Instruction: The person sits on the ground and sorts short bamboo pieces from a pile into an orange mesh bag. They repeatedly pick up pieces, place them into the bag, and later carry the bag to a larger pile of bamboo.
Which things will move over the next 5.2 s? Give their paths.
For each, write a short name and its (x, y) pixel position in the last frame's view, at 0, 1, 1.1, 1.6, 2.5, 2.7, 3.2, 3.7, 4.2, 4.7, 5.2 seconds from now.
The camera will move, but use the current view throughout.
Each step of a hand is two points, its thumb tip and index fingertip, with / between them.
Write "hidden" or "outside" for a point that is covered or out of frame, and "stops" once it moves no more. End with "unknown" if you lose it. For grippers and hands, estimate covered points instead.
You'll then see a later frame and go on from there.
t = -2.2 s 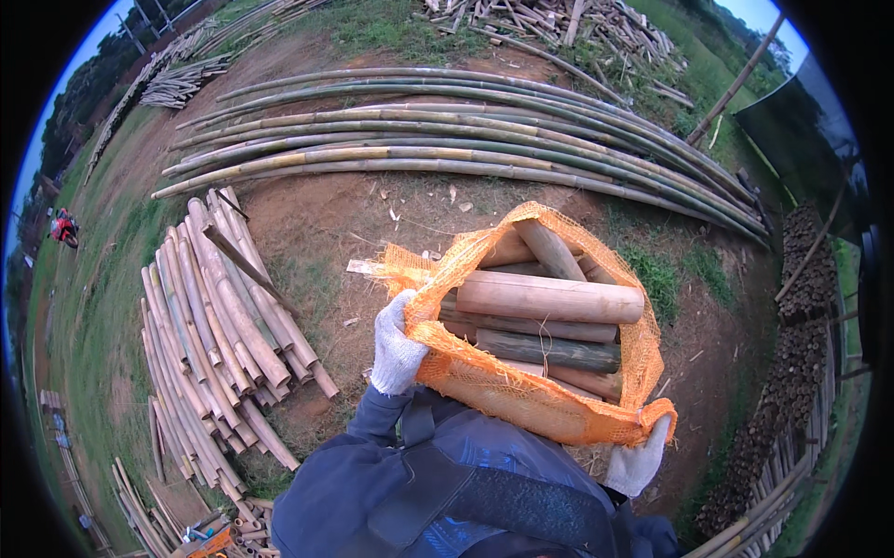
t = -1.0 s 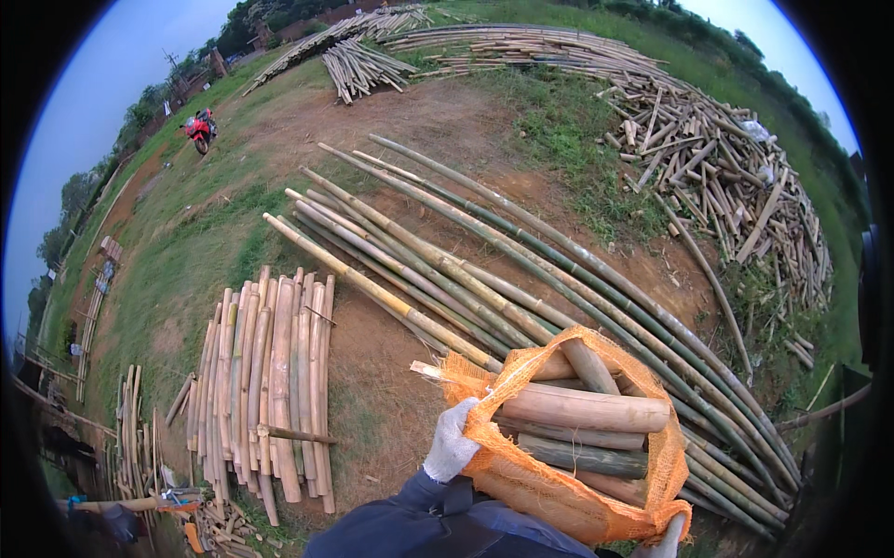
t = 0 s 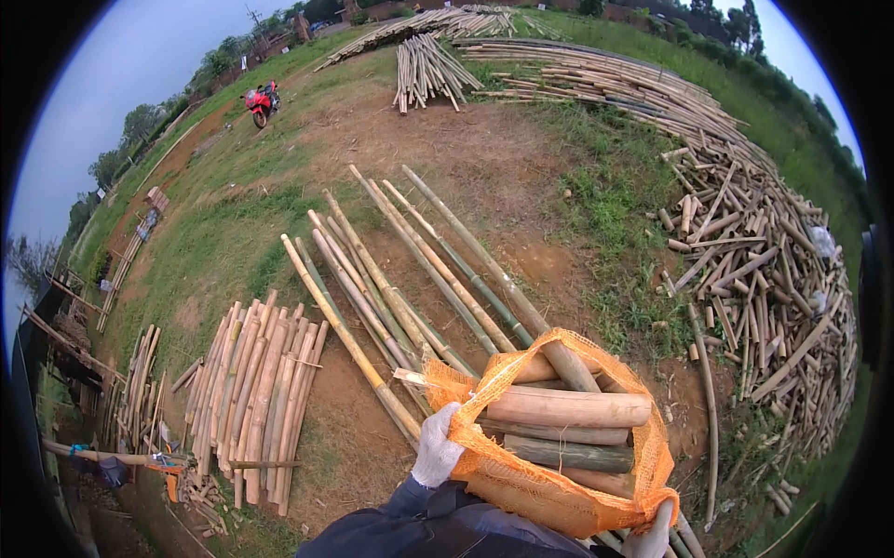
orange mesh bag: (542, 481) (616, 303) (621, 299) (674, 251) (653, 192) (650, 175) (653, 134) (648, 117) (650, 105) (662, 95) (672, 89)
bunch of bamboo offcuts: (562, 423) (602, 261) (605, 258) (655, 217) (645, 170) (647, 159) (651, 125) (649, 110) (652, 102) (665, 93) (677, 89)
left hand: (470, 429)/(469, 422) (555, 288)/(551, 286) (562, 287)/(559, 284) (640, 236)/(637, 237) (615, 166)/(613, 167) (611, 150)/(608, 153) (620, 112)/(615, 113) (617, 99)/(615, 102) (626, 89)/(625, 91) (644, 77)/(643, 79) (661, 77)/(660, 78)
right hand: (669, 492)/(661, 482) (693, 317)/(695, 295) (692, 309)/(693, 287) (712, 260)/(709, 240) (707, 226)/(706, 215) (698, 208)/(699, 197) (689, 155)/(690, 159) (683, 138)/(684, 136) (678, 125)/(683, 126) (686, 117)/(691, 118) (699, 102)/(697, 108)

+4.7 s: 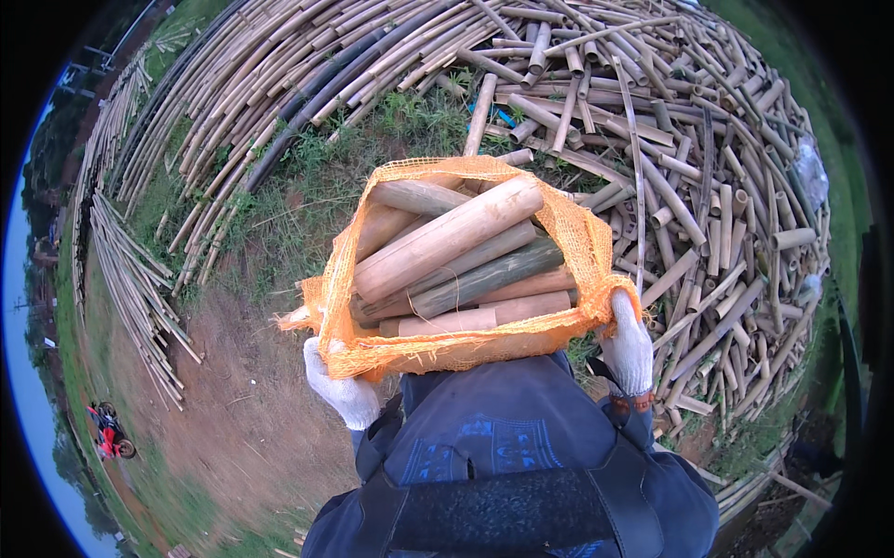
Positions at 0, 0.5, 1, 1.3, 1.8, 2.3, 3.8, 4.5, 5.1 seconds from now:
orange mesh bag: (468, 338) (462, 168) (515, 100) (524, 69) (486, 21) outside hidden outside outside
bunch of bamboo offcuts: (454, 254) (466, 106) (549, 59) (560, 41) (519, 7) outside hidden hidden hidden
left hand: (331, 345)/(336, 343) (355, 122)/(356, 125) (465, 21)/(464, 24) (489, 1)/(488, 6) outside outside unknown
right hand: (596, 324)/(613, 289) (656, 232)/(637, 227) (679, 203)/(660, 216) (670, 181)/(660, 200) (583, 80)/(584, 105) outside/(483, 0) unknown

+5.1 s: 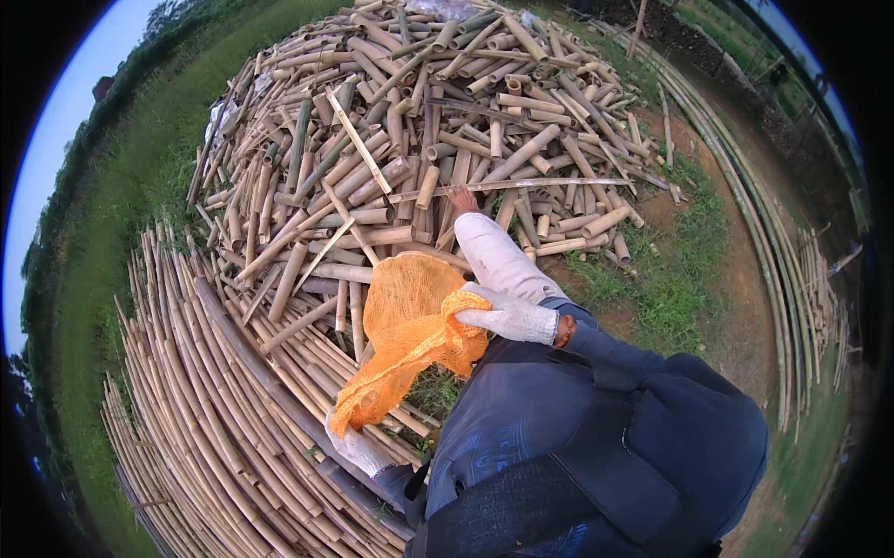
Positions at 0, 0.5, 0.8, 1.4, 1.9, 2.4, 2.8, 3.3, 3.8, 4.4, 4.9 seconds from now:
orange mesh bag: (409, 328) (471, 314) (584, 279) (741, 305) (752, 278) (770, 251) (785, 267) (793, 247) (800, 208) (806, 202) (807, 189)
left hand: (336, 418)/(330, 409) (384, 343)/(372, 331) (530, 239)/(523, 227) (716, 255)/(715, 247) (744, 238)/(747, 235) (763, 218)/(766, 218) (782, 245)/(784, 245) (790, 243)/(791, 242) (795, 205)/(796, 205) (808, 202)/(806, 198) (807, 188)/(805, 186)
right hand: (460, 316)/(452, 305) (535, 289)/(530, 276) (650, 285)/(637, 283) (769, 348)/(763, 344) (767, 329)/(756, 333) (783, 291)/(777, 297) (794, 285)/(789, 289) (796, 245)/(795, 244) (805, 208)/(803, 208) (806, 206)/(806, 205) (809, 192)/(807, 190)

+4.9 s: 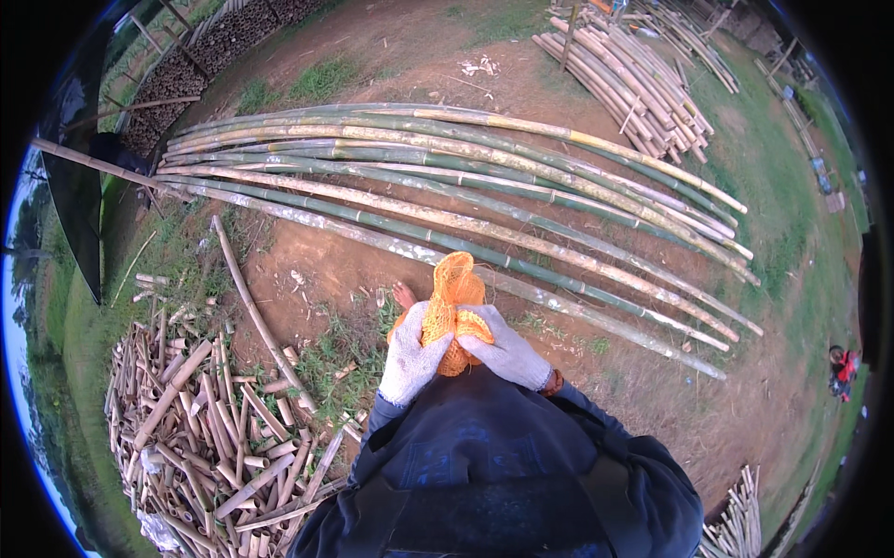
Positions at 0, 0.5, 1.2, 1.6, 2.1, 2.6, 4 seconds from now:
orange mesh bag: (454, 314) (368, 155) (410, 38) outside outside outside outside
left hand: (450, 334)/(439, 308) (353, 173)/(354, 153) (406, 47)/(405, 40) outside outside outside outside
right hand: (463, 344)/(458, 312) (360, 178)/(363, 155) (408, 48)/(413, 38) (487, 8)/(492, 11) (572, 5)/(577, 20) outside outside

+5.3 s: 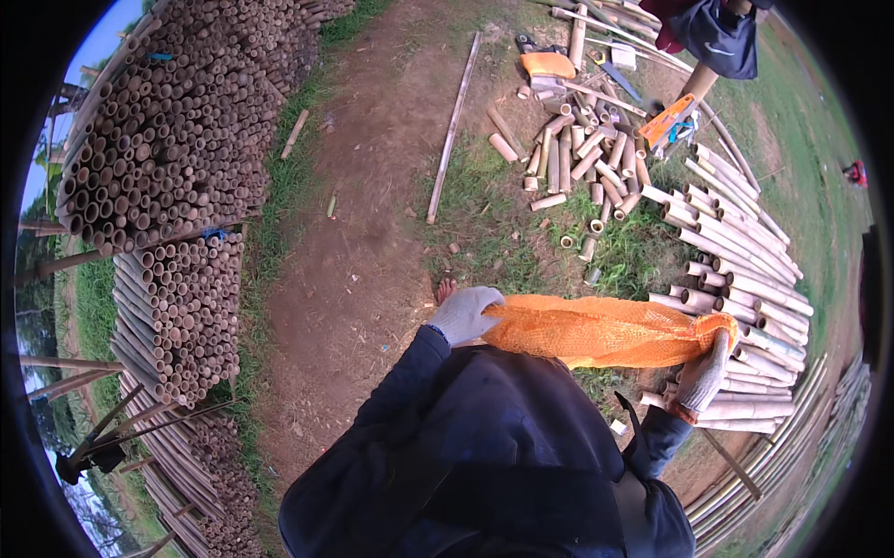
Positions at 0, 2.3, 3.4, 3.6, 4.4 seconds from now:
orange mesh bag: (601, 332) (536, 234) (547, 238) stops
short dark green bamboo piece: (588, 248) (588, 248) (588, 248) (588, 248) (571, 278)
short gray-green bamboo piece: hidden hidden (591, 258) (588, 257) (549, 266)
left hand: (501, 320)/(499, 302) (470, 185)/(476, 196) (590, 250)/(598, 260) (582, 247)/(594, 258) (550, 255)/(563, 263)
right hand: (725, 336)/(722, 322) (430, 327)/(427, 334) (436, 370)/(430, 383) (555, 314)/(562, 322) (564, 288)/(569, 309)

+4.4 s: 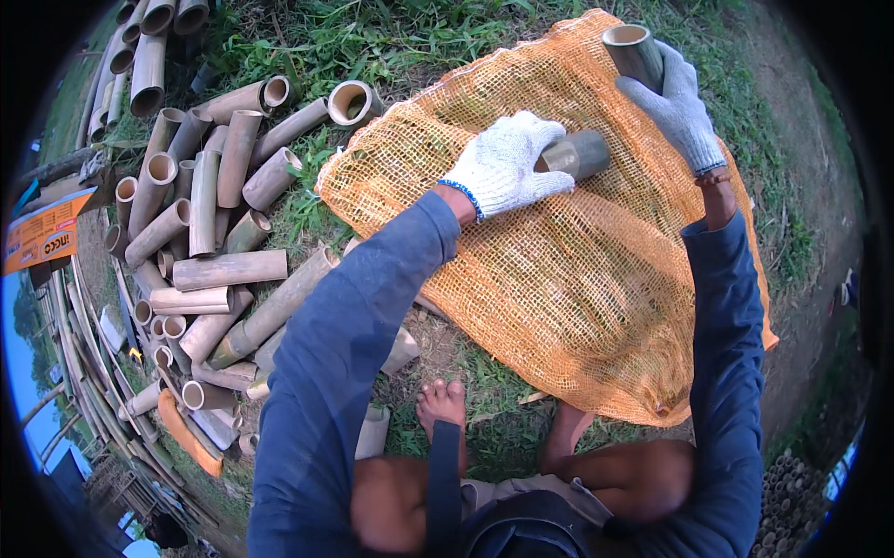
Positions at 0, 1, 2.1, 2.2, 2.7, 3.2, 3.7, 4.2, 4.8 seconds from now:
orange mesh bag: (559, 237) (547, 246) (580, 221) stops
short dark green bamboo piece: (634, 57) (635, 160) stops
short gray-green bamboo piece: (576, 155) (635, 209) stops
short wide green bamboo piece: (355, 103) (341, 123) (626, 247) (635, 320) stops
pale pinkish bamboo tube: (384, 281) (384, 281) (384, 281) (384, 281) (384, 281) (391, 289) (597, 310) (684, 176) (697, 215)
pair of long gray bamboo tubes: (277, 310) (277, 310) (277, 310) (277, 310) (277, 310) (294, 320) (316, 307) (289, 310) (585, 273)
left hand: (561, 171)/(548, 120) (353, 140)/(327, 109) (616, 259)/(628, 219) (580, 248)/(587, 216) (321, 297)/(303, 246) (327, 324)/(294, 261) (318, 332)/(282, 261) (305, 332)/(251, 274) (589, 339)/(560, 186)
right hand: (618, 78)/(646, 44) (470, 118)/(459, 103) (664, 188)/(661, 171) (659, 181)/(656, 163) (436, 340)/(414, 305) (394, 306)/(395, 246) (599, 289)/(575, 243) (672, 182)/(687, 155) (615, 325)/(635, 281)

